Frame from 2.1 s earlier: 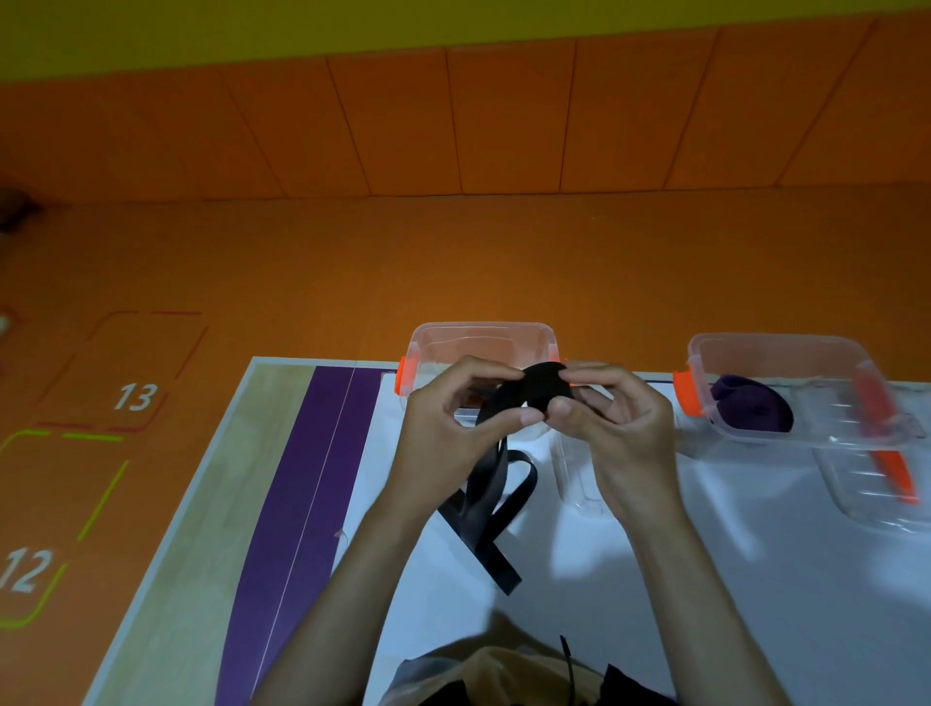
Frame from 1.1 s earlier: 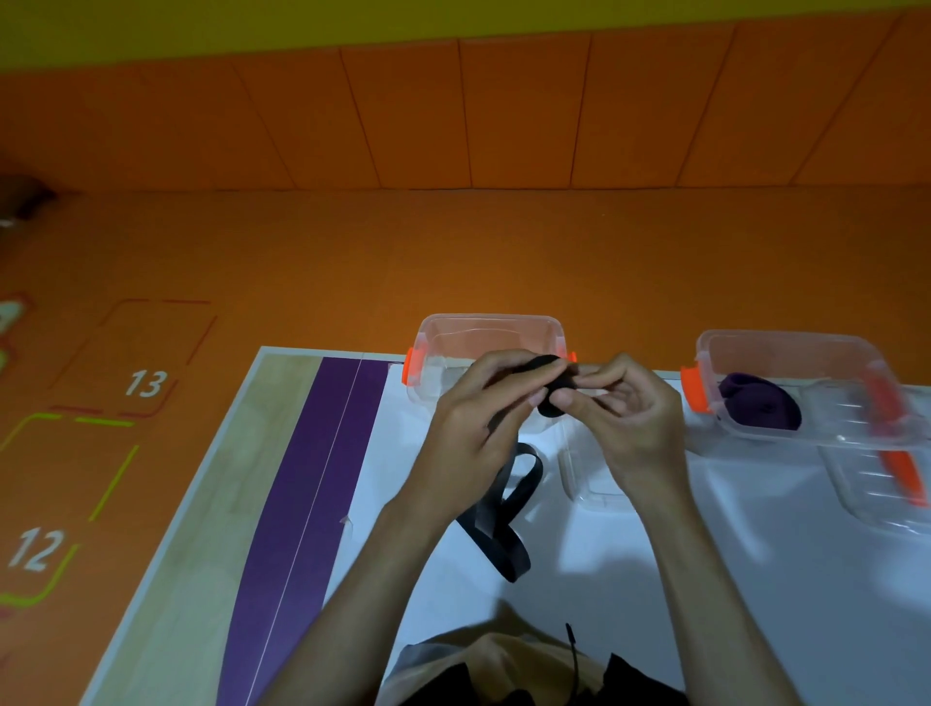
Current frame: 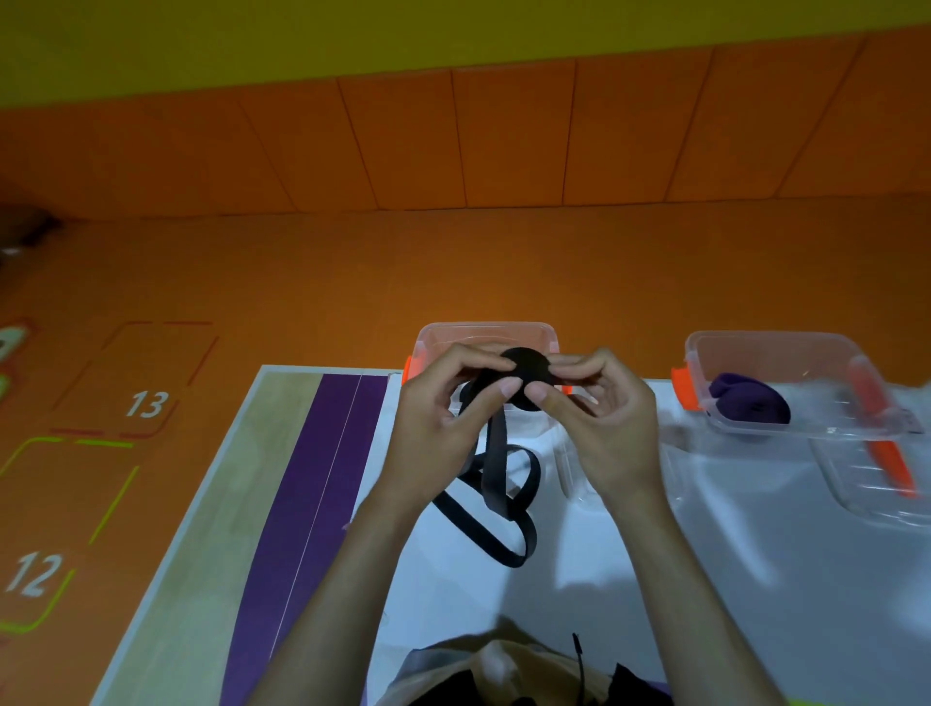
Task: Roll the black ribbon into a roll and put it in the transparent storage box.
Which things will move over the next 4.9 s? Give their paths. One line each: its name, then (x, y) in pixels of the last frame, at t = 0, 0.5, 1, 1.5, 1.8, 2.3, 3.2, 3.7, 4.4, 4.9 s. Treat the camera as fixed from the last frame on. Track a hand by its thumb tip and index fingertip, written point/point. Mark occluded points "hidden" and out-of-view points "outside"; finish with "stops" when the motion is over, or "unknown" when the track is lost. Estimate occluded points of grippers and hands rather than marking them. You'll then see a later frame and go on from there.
black ribbon: (524, 378) (524, 380) (529, 372) (524, 365) (516, 376) (531, 367) (503, 379) (519, 372) (511, 378) (508, 376)
left hand: (509, 376)/(508, 358) (510, 388)/(512, 355) (514, 392)/(512, 349) (501, 378)/(504, 332) (502, 380)/(502, 348) (515, 387)/(514, 337) (496, 380)/(485, 346) (505, 381)/(496, 350) (500, 382)/(493, 351) (490, 387)/(479, 347)
right hand: (530, 383)/(555, 376) (538, 383)/(563, 374) (545, 372)/(572, 340) (547, 365)/(562, 343) (541, 378)/(559, 345) (551, 374)/(565, 342) (522, 391)/(546, 377) (531, 375)/(563, 349) (528, 384)/(558, 363) (529, 375)/(554, 356)

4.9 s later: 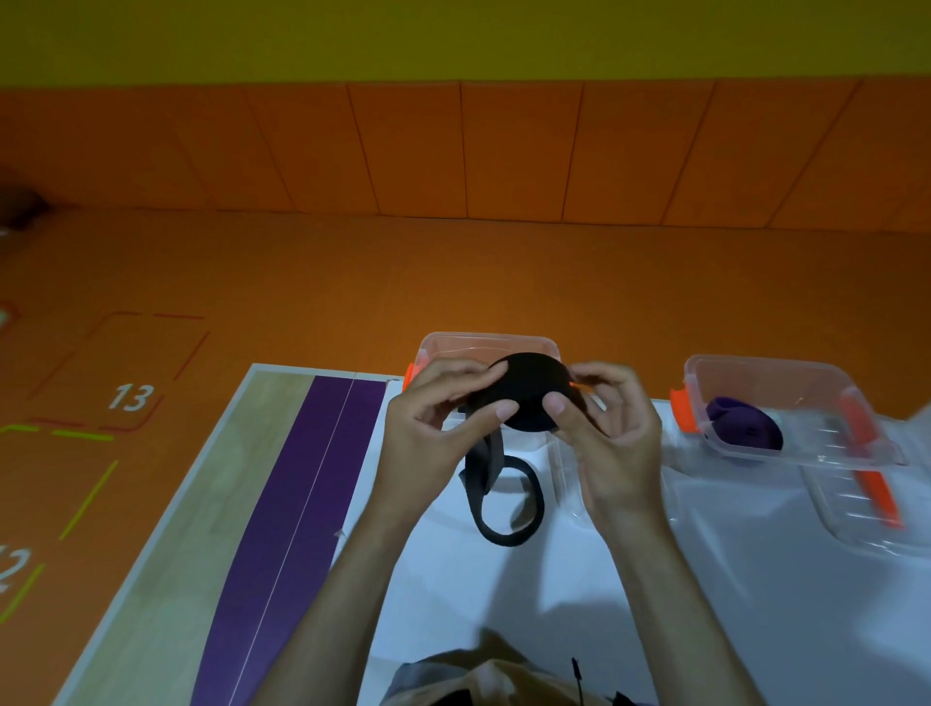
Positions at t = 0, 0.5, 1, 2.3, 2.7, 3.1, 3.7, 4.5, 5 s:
black ribbon: (527, 392) (518, 392) (506, 403) (522, 405) (514, 399) (517, 397) (528, 408) (584, 406) (548, 415)
left hand: (508, 401)/(500, 361) (500, 388)/(497, 350) (496, 395)/(488, 368) (499, 400)/(500, 370) (496, 411)/(493, 367) (492, 405)/(485, 360) (452, 450)/(441, 424) (424, 503)/(435, 503) (410, 476)/(426, 470)
right hand: (549, 391)/(571, 373) (532, 404)/(557, 375) (524, 401)/(560, 395) (530, 407)/(562, 379) (542, 385)/(560, 367) (530, 391)/(557, 368) (528, 386)/(546, 369) (595, 381)/(606, 371) (545, 394)/(560, 374)

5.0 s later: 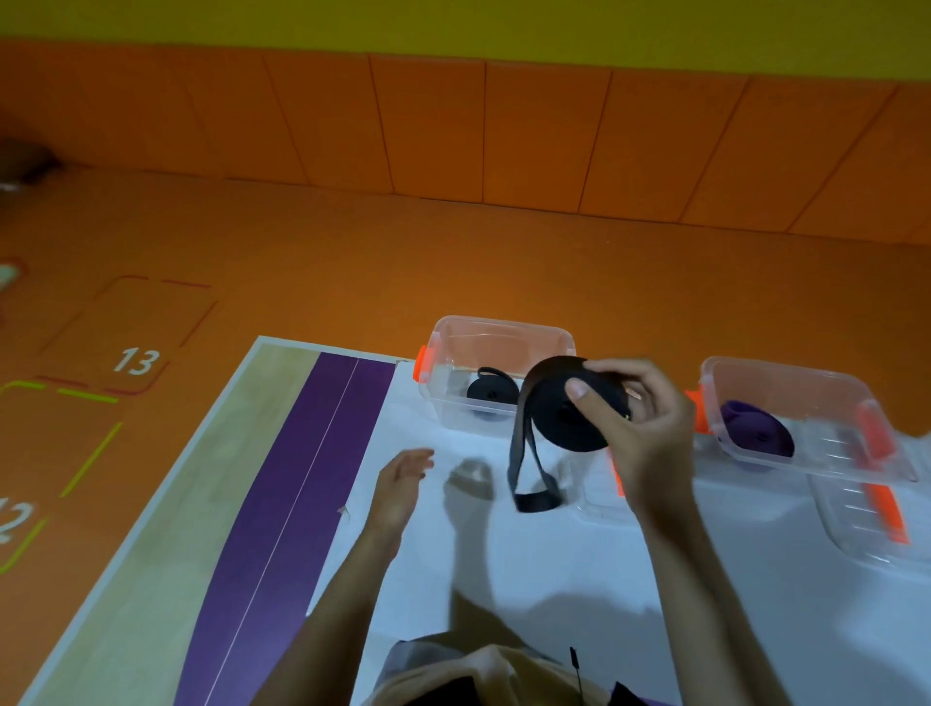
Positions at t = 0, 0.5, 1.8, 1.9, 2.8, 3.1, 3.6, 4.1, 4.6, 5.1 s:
black ribbon: (573, 406) (583, 415) (516, 385) (505, 385) (418, 373) (433, 384) (500, 402) (612, 457) (695, 491) (696, 528)
left hand: (419, 458)/(436, 453) (552, 408)/(551, 370) (500, 397)/(492, 352) (486, 389)/(484, 342) (415, 368)/(409, 329) (429, 382)/(431, 338) (486, 407)/(485, 359) (574, 441)/(578, 398) (633, 476)/(623, 453) (640, 500)/(629, 477)
right hand: (572, 385)/(590, 365) (572, 394)/(585, 373) (540, 373)/(566, 355) (525, 373)/(542, 348) (434, 380)/(468, 372) (440, 388)/(477, 371) (515, 380)/(536, 371) (637, 430)/(668, 426) (707, 463)/(727, 451) (697, 477)/(702, 464)

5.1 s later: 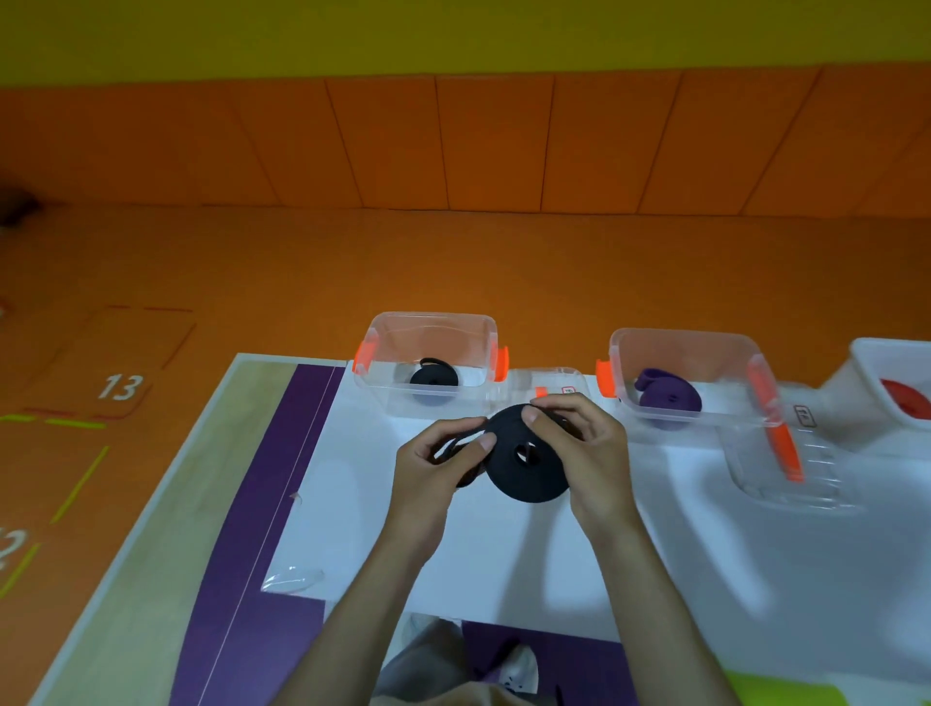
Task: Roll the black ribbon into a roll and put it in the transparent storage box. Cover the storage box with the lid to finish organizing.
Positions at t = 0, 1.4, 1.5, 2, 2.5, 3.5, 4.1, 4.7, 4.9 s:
black ribbon: (527, 453) (420, 351) (422, 349) (435, 374) stops
clear lid with orange handle: (544, 416) (544, 416) (544, 416) (544, 416) (544, 416) (547, 422) (553, 471) (487, 370) (449, 357)
left hand: (489, 437)/(485, 421) (405, 341)/(401, 339) (413, 335)/(408, 333) (428, 356)/(423, 359) (424, 354)/(422, 356) (413, 394)/(413, 384) (410, 417)/(412, 375) (383, 389)/(396, 365) (359, 361)/(364, 338)
right hand: (525, 412)/(533, 402) (438, 348)/(448, 350) (440, 349)/(447, 352) (457, 376)/(459, 384) (459, 381)/(459, 389) (541, 421)/(554, 412) (539, 473)/(553, 466) (487, 389)/(495, 366) (456, 365)/(454, 343)

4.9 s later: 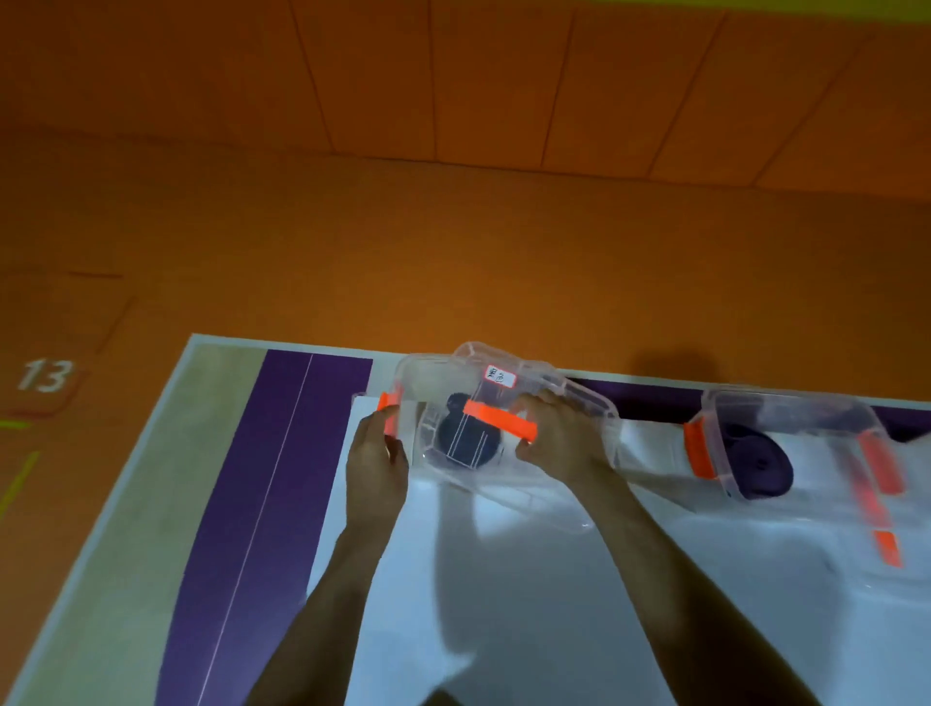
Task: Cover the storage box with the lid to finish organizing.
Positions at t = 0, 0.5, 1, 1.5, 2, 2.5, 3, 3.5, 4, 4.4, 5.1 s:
clear lid with orange handle: (505, 426) (475, 419) (476, 420) (477, 417) (449, 400) stops
clear lid with orange handle: (877, 520) (877, 520) (877, 520) (877, 520) (877, 520) (877, 520) (881, 507) (885, 542) outside (887, 516) (786, 448)
left hand: (389, 440)/(394, 406) (401, 399)/(398, 389) (401, 403)/(385, 394) (402, 404)/(393, 396) (555, 488)/(543, 454) (747, 535)/(734, 486) (780, 557)/(780, 505) (760, 554)/(773, 506) (761, 554)/(773, 502) (774, 505)/(757, 473) (724, 445)/(696, 423)
right hand: (519, 444)/(514, 411) (482, 428)/(475, 402) (547, 411)/(553, 409) (556, 409)/(569, 396) (669, 537)/(666, 518) (868, 587)/(858, 566) (902, 542)/(901, 519) (883, 563)/(904, 562) outside (919, 564)/(928, 528) (856, 454)/(861, 421)

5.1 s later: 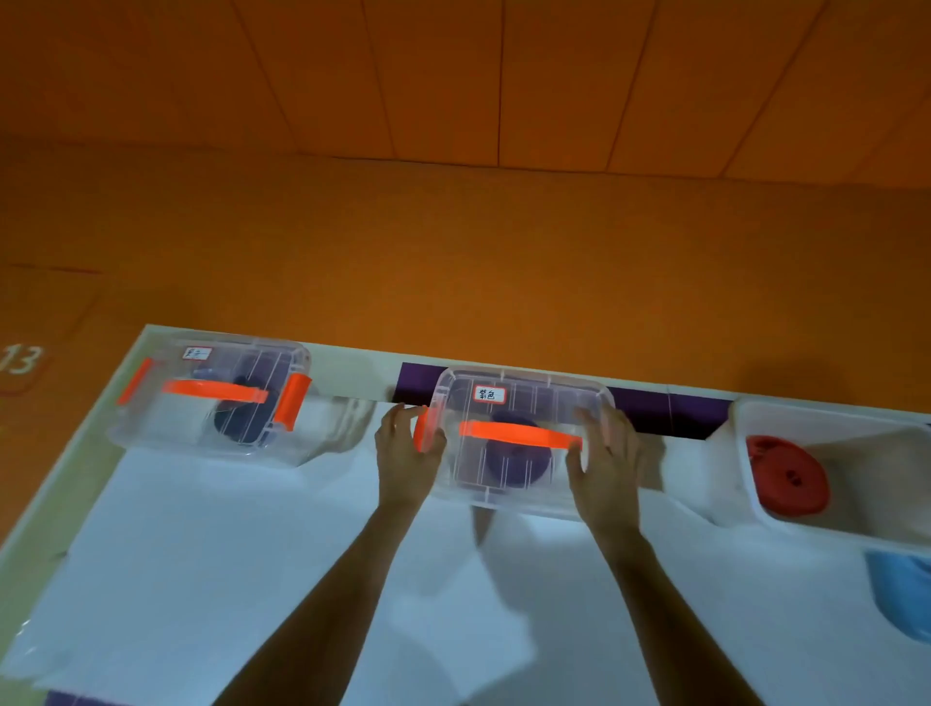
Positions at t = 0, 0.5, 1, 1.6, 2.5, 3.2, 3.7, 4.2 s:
blue lid with orange handle: (908, 585) (908, 585) (908, 585) (908, 585) outside (912, 466) (836, 475) (838, 487)
left hand: (441, 430)/(423, 408) (445, 422)/(433, 399) (442, 432)/(430, 400) (639, 569)/(650, 523) (800, 523)/(739, 466) (762, 456)/(751, 451) (756, 464)/(730, 445) (756, 457)/(734, 419)
right hand: (573, 444)/(584, 411) (605, 441)/(604, 448) (606, 460)/(616, 437) (794, 659)/(786, 632) outside outside outside/(920, 452) outside

